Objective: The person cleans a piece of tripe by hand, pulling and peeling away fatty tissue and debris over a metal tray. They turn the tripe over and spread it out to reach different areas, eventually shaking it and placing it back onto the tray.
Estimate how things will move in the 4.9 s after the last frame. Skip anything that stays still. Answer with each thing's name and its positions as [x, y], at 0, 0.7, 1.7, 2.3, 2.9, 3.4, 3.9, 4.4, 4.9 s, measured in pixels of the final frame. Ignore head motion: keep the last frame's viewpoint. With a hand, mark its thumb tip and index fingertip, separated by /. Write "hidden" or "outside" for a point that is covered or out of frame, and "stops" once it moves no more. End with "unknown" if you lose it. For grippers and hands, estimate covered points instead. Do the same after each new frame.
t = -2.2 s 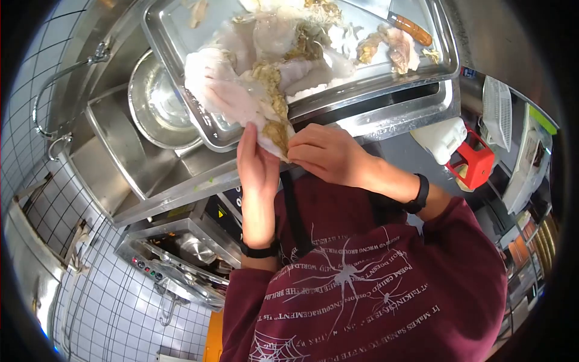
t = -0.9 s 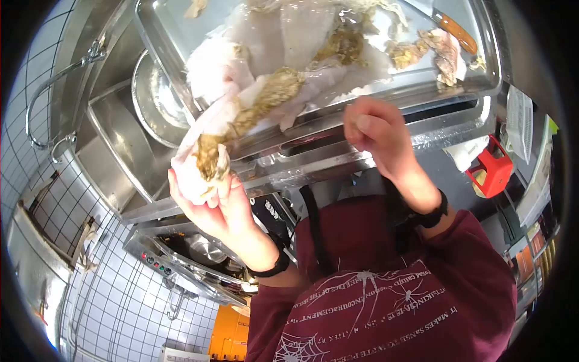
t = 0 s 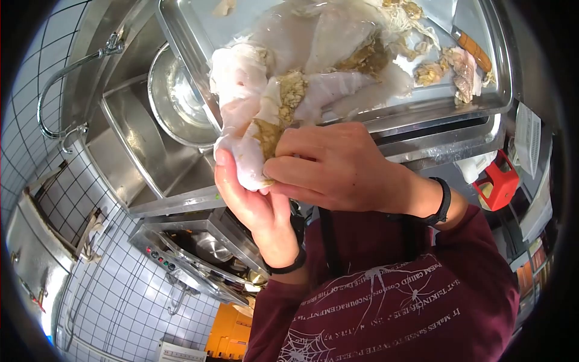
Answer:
large pale piece of tripe: [270, 100] [265, 89] [264, 93] [263, 96] [275, 86] [279, 87] [251, 83] [249, 84] [240, 83]
left hand: [229, 160]/[230, 131] [266, 146]/[223, 118] [261, 145]/[201, 132] [192, 128]/[208, 115] [255, 116]/[269, 106] [277, 137]/[251, 110] [170, 128]/[189, 105] [185, 131]/[206, 105] [189, 124]/[210, 93]
right hand: [287, 180]/[291, 173] [290, 190]/[303, 181] [285, 163]/[298, 162] [321, 167]/[323, 173] [296, 176]/[294, 174] [325, 162]/[319, 171] [395, 81]/[393, 73] outside [294, 52]/[282, 31]

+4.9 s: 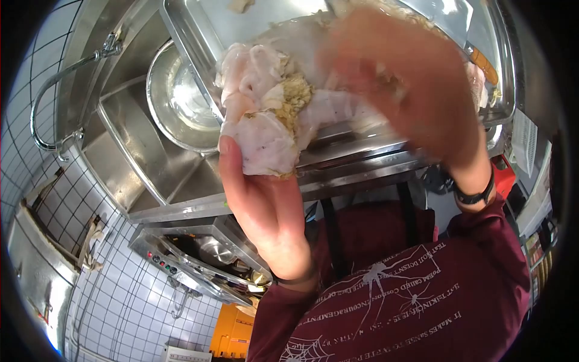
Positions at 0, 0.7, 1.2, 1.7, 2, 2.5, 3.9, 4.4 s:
large pale piece of tripe: [271, 100] [276, 92] [276, 91] [277, 90] [276, 93] [266, 96] [261, 115] [277, 113]
left hand: [216, 145]/[236, 108] [216, 152]/[238, 111] [200, 145]/[227, 110] [205, 147]/[232, 110] [197, 154]/[217, 119] [171, 164]/[184, 146] [180, 158]/[209, 121] [217, 164]/[235, 127]
right hand: [344, 77]/[333, 53] [315, 156]/[324, 153] [324, 177]/[327, 174] [278, 168]/[287, 151] [290, 161]/[299, 154] [334, 118]/[334, 116] [307, 206]/[307, 200] [295, 191]/[297, 188]

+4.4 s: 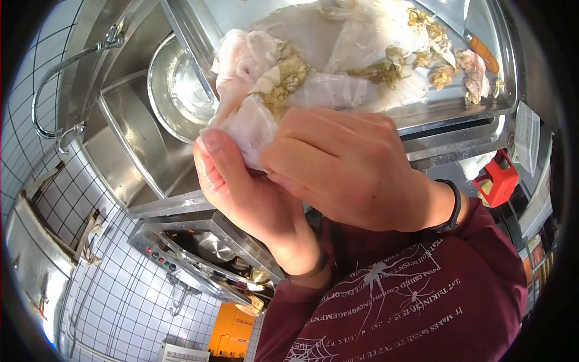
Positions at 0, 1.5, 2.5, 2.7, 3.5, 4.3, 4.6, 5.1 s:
large pale piece of tripe: [270, 86] [280, 90] [301, 74] [315, 91] [292, 134] [276, 160] [265, 169] [265, 178]
left hand: [208, 138]/[228, 104] [221, 131]/[254, 102] [220, 159]/[241, 131] [230, 173]/[254, 143] [232, 162]/[262, 119] [224, 120]/[276, 92] [212, 121]/[263, 85] [207, 135]/[258, 100]
right hand: [288, 167]/[290, 161] [311, 172]/[318, 170] [406, 83]/[401, 72] [374, 115]/[359, 94] [341, 215]/[349, 204] [323, 253]/[319, 247] [304, 266]/[297, 266] [288, 269]/[300, 275]

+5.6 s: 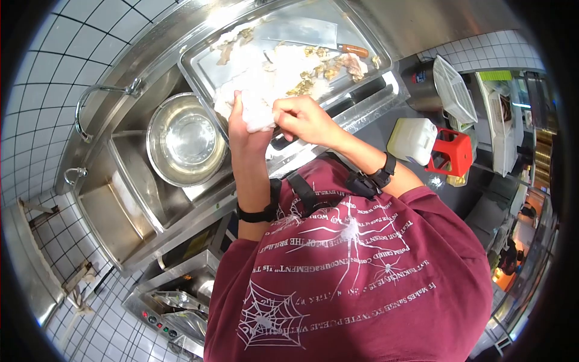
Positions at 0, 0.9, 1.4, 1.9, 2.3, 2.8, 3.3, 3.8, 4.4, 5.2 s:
large pale piece of tripe: [258, 95] [263, 86] [279, 89] [264, 96] [256, 115] [258, 98] [257, 102] [273, 76] [272, 58] [250, 29]
left hand: [234, 94]/[251, 88] [260, 123]/[232, 105] [237, 108]/[239, 99] [223, 118]/[235, 107] [226, 131]/[237, 125] [294, 128]/[287, 119] [304, 153]/[303, 143] [268, 95]/[271, 91] [250, 56]/[239, 47] outside/[235, 10]
right hand: [277, 119]/[285, 128] [265, 124]/[262, 126] [270, 132]/[276, 127] [284, 111]/[282, 118] [287, 124]/[286, 132] [293, 101]/[275, 110] [288, 82]/[279, 86] [277, 38]/[281, 52] [262, 29]/[274, 36] [299, 27]/[284, 23]

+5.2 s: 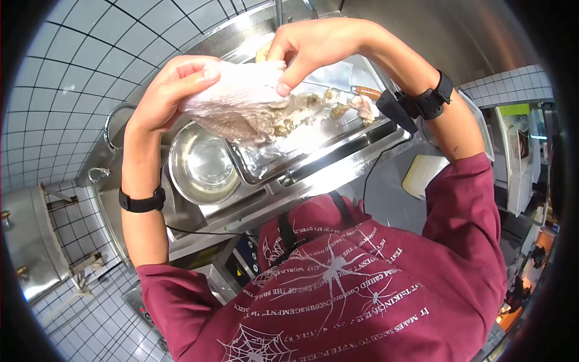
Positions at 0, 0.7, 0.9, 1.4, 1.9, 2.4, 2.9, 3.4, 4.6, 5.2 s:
large pale piece of tripe: [242, 100] [213, 93] [224, 99] [230, 110] [230, 124] [261, 124] [266, 122] [267, 119] [267, 121] [265, 125]
left hand: [216, 76]/[230, 82] [162, 74]/[179, 75] [180, 89]/[189, 96] [190, 110]/[204, 115] [200, 127]/[211, 129] [248, 114]/[250, 117] [268, 128]/[261, 119] [274, 131]/[272, 129] [281, 137]/[285, 139] [279, 151]/[281, 150]
right hand: [287, 96]/[279, 86] [222, 47]/[210, 59] [224, 53]/[215, 62] [233, 59]/[221, 72] [271, 117]/[251, 98] [288, 125]/[258, 110] [288, 127]/[263, 108] [289, 127]/[272, 112] [300, 124]/[297, 104] [303, 134]/[309, 134]

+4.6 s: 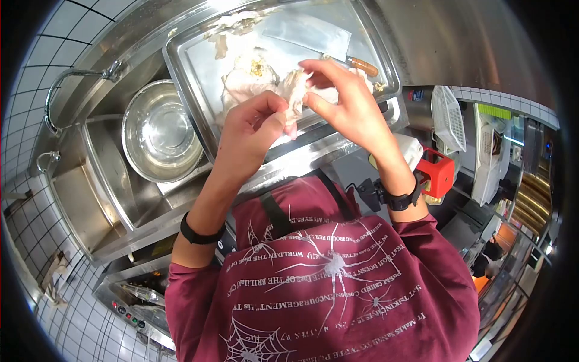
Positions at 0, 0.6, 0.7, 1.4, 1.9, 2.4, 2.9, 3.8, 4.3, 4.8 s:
large pale piece of tripe: [262, 91] [258, 95] [258, 95] [258, 93] [266, 105] [270, 92] [273, 97] [274, 106] [272, 104] [267, 103]
left hand: [285, 116]/[290, 118] [278, 135]/[281, 133] [273, 138]/[278, 134] [251, 125]/[260, 125] [248, 91]/[253, 95] [279, 105]/[264, 93] [273, 112]/[270, 106] [261, 117]/[264, 112] [263, 120]/[266, 115] [274, 138]/[272, 135]
right hand: [310, 98]/[305, 70] [311, 114]/[319, 114] [313, 106]/[320, 108] [302, 93]/[304, 75] [293, 97]/[296, 95] [293, 81]/[294, 80] [300, 79]/[300, 83] [300, 97]/[300, 102] [308, 100]/[304, 89] [303, 92]/[294, 77]

